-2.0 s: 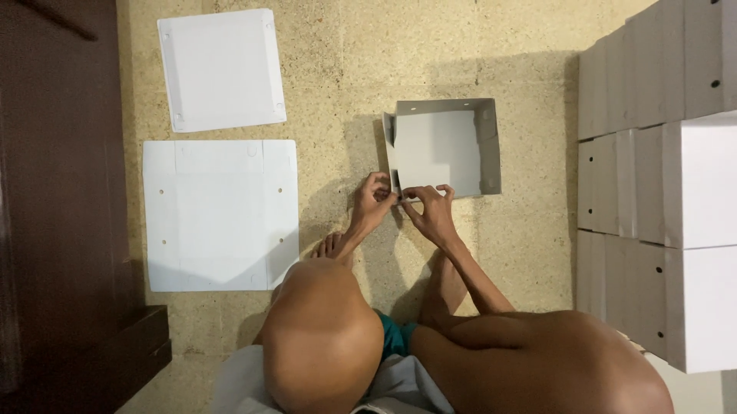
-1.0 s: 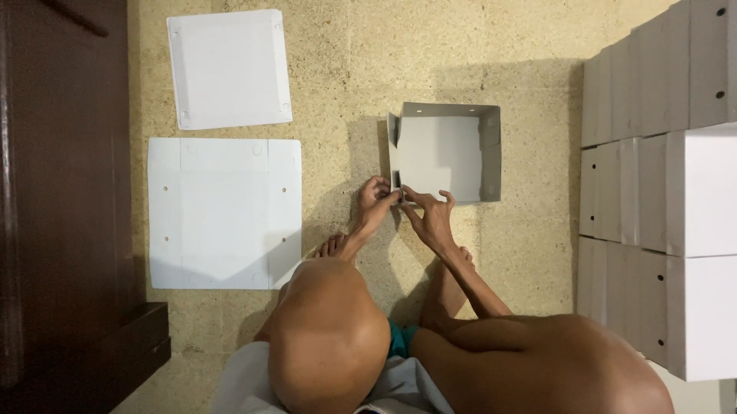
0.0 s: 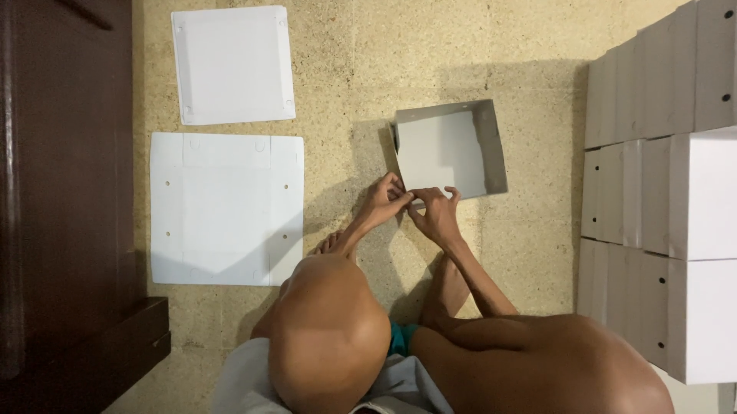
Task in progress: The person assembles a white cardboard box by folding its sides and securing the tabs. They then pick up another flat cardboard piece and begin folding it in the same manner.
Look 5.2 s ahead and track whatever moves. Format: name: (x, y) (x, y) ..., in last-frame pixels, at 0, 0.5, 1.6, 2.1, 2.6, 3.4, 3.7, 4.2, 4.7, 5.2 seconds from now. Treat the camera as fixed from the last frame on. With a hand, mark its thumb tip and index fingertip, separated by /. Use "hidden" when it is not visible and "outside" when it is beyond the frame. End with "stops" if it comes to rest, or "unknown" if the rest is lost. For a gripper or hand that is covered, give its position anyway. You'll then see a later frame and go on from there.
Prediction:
left hand: (412, 196)/(403, 188) (393, 180)/(374, 167) (381, 171)/(369, 164) (388, 168)/(378, 160) (384, 168)/(371, 160) (387, 169)/(385, 165) (385, 171)/(382, 164) (389, 169)/(374, 163) (390, 176)/(382, 168) (392, 172)/(385, 170)
right hand: (410, 202)/(410, 195) (445, 208)/(439, 206) (387, 170)/(387, 161) (391, 169)/(384, 159) (391, 170)/(381, 161) (394, 169)/(386, 160) (393, 169)/(385, 163) (394, 173)/(385, 165) stops

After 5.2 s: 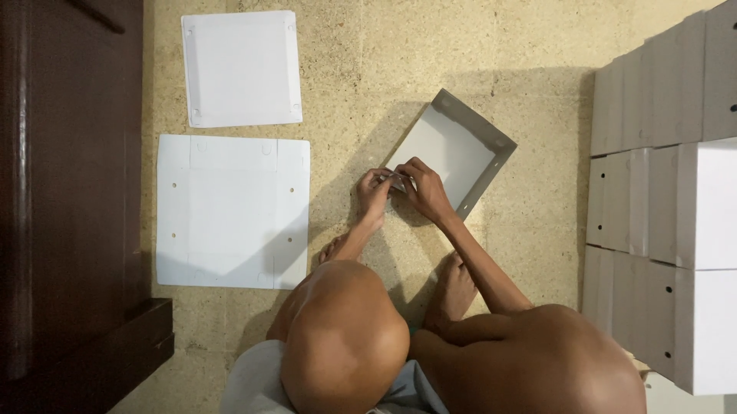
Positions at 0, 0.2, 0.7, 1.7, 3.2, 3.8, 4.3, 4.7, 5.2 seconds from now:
open cardboard box: (449, 155) (447, 157) (449, 156) (451, 154) (461, 154) (503, 170) (537, 175) (558, 180) (557, 184)
left hand: (398, 176)/(392, 174) (396, 176)/(383, 171) (393, 178)/(383, 169) (396, 173)/(387, 166) (427, 175)/(422, 151) (470, 176)/(453, 153) (514, 178)/(495, 158) (521, 208)/(507, 171) (481, 208)/(486, 195)
right hand: (403, 178)/(396, 172) (402, 179)/(396, 175) (401, 181)/(396, 179) (401, 177)/(392, 168) (474, 182)/(497, 164) (555, 210)/(549, 213) (571, 221)/(575, 227) (556, 222)/(572, 232) (586, 233)/(591, 231)

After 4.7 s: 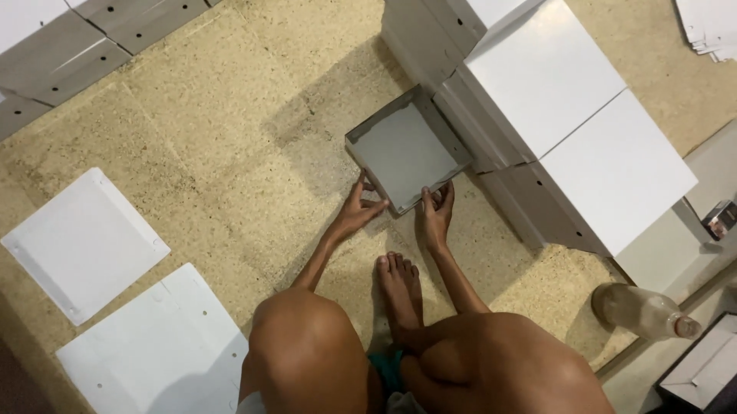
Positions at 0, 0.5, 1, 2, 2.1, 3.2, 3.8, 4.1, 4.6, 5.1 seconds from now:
cardboard lid sheet: (85, 245) (85, 245) (85, 245) (98, 238) (98, 238) (108, 165) (263, 216) (278, 226) (269, 217) (274, 234)
left hand: (386, 203)/(361, 176) (361, 222)/(360, 207) (174, 257)/(160, 253) (105, 284)/(69, 299) (104, 283)/(69, 299) (112, 250)/(97, 246) (236, 267)/(225, 258) (248, 271)/(245, 270) (235, 275)/(227, 266) (201, 271)/(199, 255)
right hand: (426, 191)/(450, 184) (448, 189)/(448, 186) (282, 181)/(278, 176) (162, 253)/(173, 227) (159, 246)/(172, 225) (143, 151)/(139, 127) (311, 208)/(312, 199) (329, 221)/(329, 213) (330, 211)/(328, 211) (322, 201)/(316, 179)

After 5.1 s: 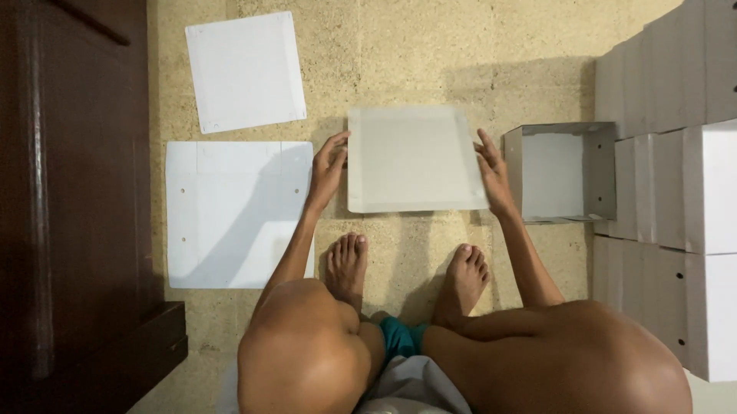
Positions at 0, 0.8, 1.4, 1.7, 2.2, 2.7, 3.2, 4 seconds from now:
cardboard lid sheet: (413, 159) (403, 156) (403, 157) (402, 156) (401, 154) (404, 153) (401, 150) (401, 166)
left hand: (346, 148)/(349, 134) (365, 180)/(362, 151) (362, 175)/(362, 151) (360, 169)/(361, 122) (365, 156)/(354, 110) (360, 147)/(354, 108) (358, 149)/(347, 103) (361, 164)/(360, 149)
right hand: (478, 158)/(480, 137) (449, 178)/(449, 166) (446, 178)/(448, 155) (445, 178)/(451, 124) (433, 162)/(448, 112) (435, 149)/(451, 108) (442, 144)/(453, 108) (434, 174)/(446, 156)

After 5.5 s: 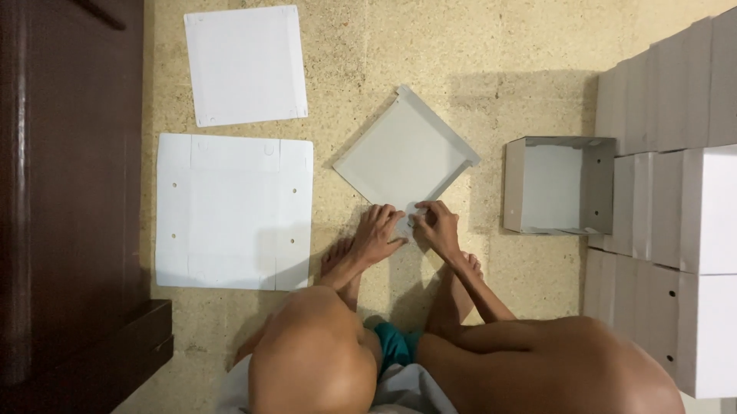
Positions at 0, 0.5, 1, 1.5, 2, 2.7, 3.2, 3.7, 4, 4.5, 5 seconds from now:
cardboard lid sheet: (405, 162) (406, 162) (406, 157) (403, 156) (399, 156) (404, 126) (405, 130) (398, 132) stops
left hand: (406, 237)/(403, 215) (408, 235)/(401, 226) (408, 231)/(413, 221) (415, 213)/(414, 214) (420, 208)/(419, 211) (434, 174)/(435, 171) (415, 195)/(423, 169) (367, 191)/(370, 182) (363, 184)/(366, 183) (353, 181)/(354, 183) (360, 185)/(360, 180)
right hand: (414, 214)/(416, 206) (413, 219)/(411, 213) (417, 222)/(426, 204) (423, 222)/(422, 210) (425, 218)/(432, 198) (439, 183)/(442, 159) (452, 177)/(448, 159) (426, 187)/(420, 181) (428, 178)/(423, 179) stops

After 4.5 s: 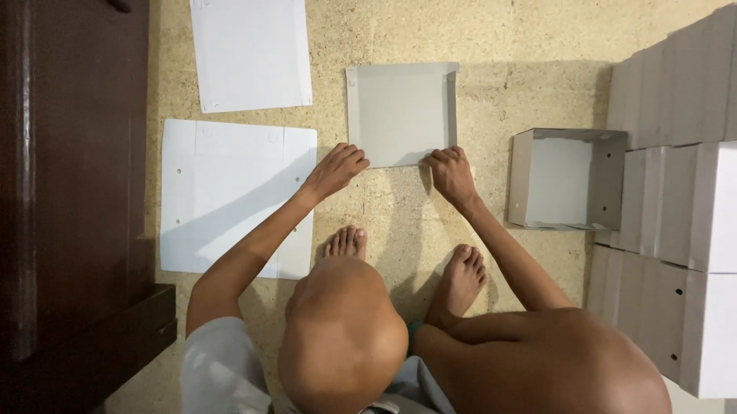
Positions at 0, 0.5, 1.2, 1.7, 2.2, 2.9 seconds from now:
cardboard lid sheet: (402, 115) (403, 115) (402, 113) (413, 126) (427, 151) (426, 153)
left hand: (357, 166)/(358, 168) (364, 170)/(364, 165) (370, 165)/(369, 159) (369, 169)/(364, 157) (370, 188)/(370, 182) (371, 191)/(356, 179)
right hand: (433, 161)/(425, 164) (428, 162)/(423, 164) (431, 164)/(428, 163) (414, 187)/(411, 181) (375, 198)/(375, 191) (377, 199)/(376, 192)

